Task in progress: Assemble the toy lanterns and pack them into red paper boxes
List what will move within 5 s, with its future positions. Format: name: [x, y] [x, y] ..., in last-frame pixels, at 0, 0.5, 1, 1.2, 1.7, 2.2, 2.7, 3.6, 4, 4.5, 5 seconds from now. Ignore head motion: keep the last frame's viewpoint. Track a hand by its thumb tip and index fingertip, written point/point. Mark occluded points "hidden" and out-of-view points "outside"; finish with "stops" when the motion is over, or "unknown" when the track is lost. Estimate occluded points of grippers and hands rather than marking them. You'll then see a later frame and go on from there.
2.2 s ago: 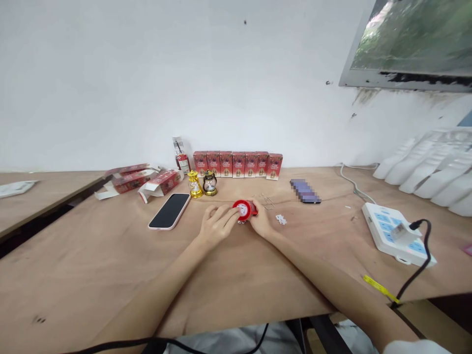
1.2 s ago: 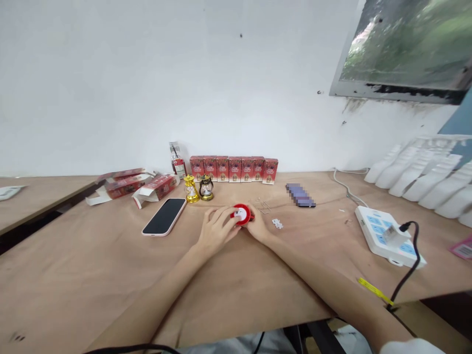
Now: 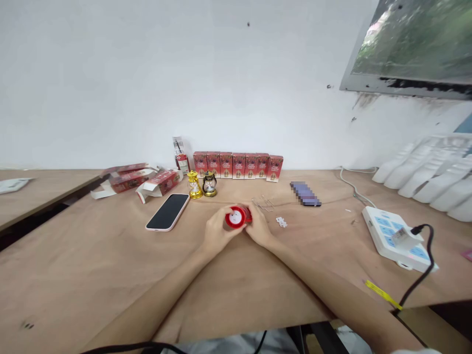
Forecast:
red toy lantern: [237, 216] [220, 208] [223, 210] [224, 211] [230, 216] [225, 212] [226, 213] [229, 213] [228, 214] [227, 214] [226, 216]
left hand: [242, 222]/[233, 213] [222, 212]/[219, 205] [226, 214]/[224, 209] [226, 215]/[227, 208] [232, 219]/[235, 216] [226, 216]/[228, 211] [227, 216]/[229, 211] [232, 217]/[232, 200] [235, 218]/[236, 202] [234, 220]/[239, 204] [235, 222]/[241, 208]
right hand: [248, 223]/[240, 205] [248, 212]/[243, 210] [251, 211]/[246, 208] [250, 212]/[248, 214] [250, 215]/[247, 216] [249, 217]/[247, 217] [250, 215]/[247, 216] [245, 213]/[243, 208] [243, 216]/[243, 212] [241, 217]/[241, 212] [241, 218]/[239, 213]

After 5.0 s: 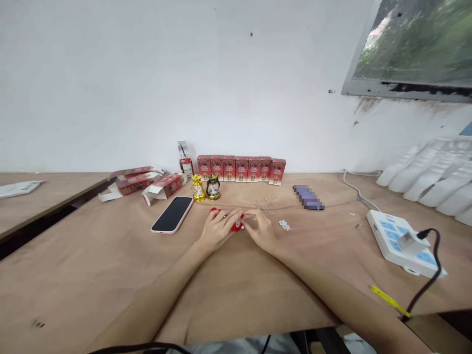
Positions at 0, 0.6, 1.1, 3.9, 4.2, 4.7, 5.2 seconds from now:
red toy lantern: [229, 219] [230, 216] [229, 220] [253, 206] stops
red paper box: [165, 187] [165, 187] [165, 187] [150, 157] [202, 203] [216, 231] [212, 232]
left hand: [238, 225]/[244, 211] [237, 222]/[241, 210] [236, 223]/[243, 216] [139, 162]/[137, 161] [181, 194]/[181, 192] [204, 211]/[203, 208] [229, 242]/[228, 226]
right hand: [244, 221]/[243, 216] [243, 218]/[244, 216] [242, 220]/[244, 223] [247, 214]/[261, 195] [238, 232]/[239, 210] [237, 237]/[237, 223] [241, 235]/[232, 225]

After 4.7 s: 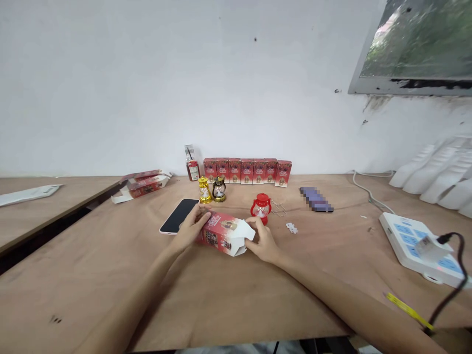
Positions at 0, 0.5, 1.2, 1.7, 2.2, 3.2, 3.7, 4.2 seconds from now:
red paper box: [223, 233] [219, 234] [220, 220] [224, 219] [221, 220] [220, 228] [213, 231] [213, 233]
left hand: [211, 213]/[210, 210] [236, 244]/[235, 228] [227, 242]/[235, 223] [224, 238]/[234, 241] [231, 235]/[234, 234] [236, 247]/[237, 230] [228, 238]/[229, 234] [232, 245]/[235, 231]
right hand: [243, 240]/[243, 225] [248, 238]/[239, 227] [244, 231]/[243, 228] [244, 227]/[239, 225] [238, 235]/[241, 227] [244, 228]/[245, 236] [238, 242]/[234, 228] [236, 241]/[238, 234]

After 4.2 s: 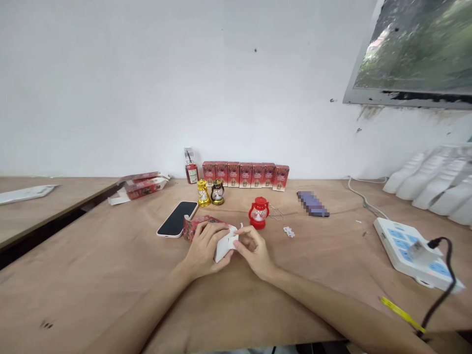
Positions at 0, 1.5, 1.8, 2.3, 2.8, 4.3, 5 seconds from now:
red toy lantern: [259, 212] [259, 212] [259, 212] [259, 212] [259, 212] [243, 224] [247, 231]
red paper box: [210, 235] [221, 219] [214, 226] [214, 228] [208, 219] stops
thin wire lantern handle: hidden hidden hidden hidden hidden [285, 205] [267, 211]
left hand: [229, 247]/[232, 234] [223, 236]/[209, 209] [218, 228]/[203, 203] [221, 233]/[196, 206] [213, 224]/[190, 197] [247, 230]/[240, 217] [247, 227]/[245, 226]
right hand: [234, 243]/[235, 236] [231, 254]/[224, 243] [234, 253]/[225, 241] [255, 211]/[266, 195] [278, 206]/[275, 202] [290, 195]/[288, 199] [271, 205]/[272, 211]

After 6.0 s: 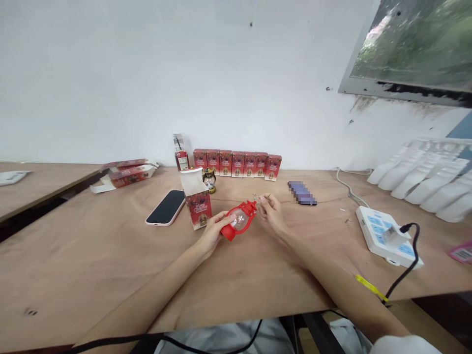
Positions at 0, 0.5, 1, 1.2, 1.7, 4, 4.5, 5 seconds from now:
red toy lantern: [238, 219] [238, 220] [240, 224] [240, 224] [241, 225] [220, 182] [206, 171] [209, 179]
red paper box: [199, 208] [199, 208] [199, 208] [199, 208] [199, 208] [199, 208] [200, 208] [210, 211]
right hand: [260, 196]/[262, 202] [259, 200]/[259, 203] [256, 206]/[256, 209] [255, 206]/[255, 211] [254, 206]/[255, 211] [222, 169]/[220, 172] [206, 162]/[210, 160] [199, 181]/[213, 167]

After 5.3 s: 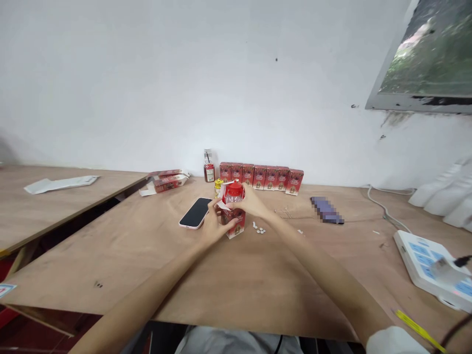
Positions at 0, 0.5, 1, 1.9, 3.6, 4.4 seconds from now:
red toy lantern: [234, 196] [234, 207] hidden hidden hidden hidden
red paper box: [234, 220] [234, 219] [238, 228] [237, 229] [308, 180] [309, 182]
left hand: [237, 219]/[221, 200] [236, 220]/[224, 193] [236, 228]/[236, 204] [237, 227]/[225, 201] unknown
right hand: [227, 205]/[235, 188] [231, 205]/[232, 201] [245, 202]/[240, 184] [237, 213]/[223, 210] [294, 184]/[307, 182] [295, 201]/[297, 195]

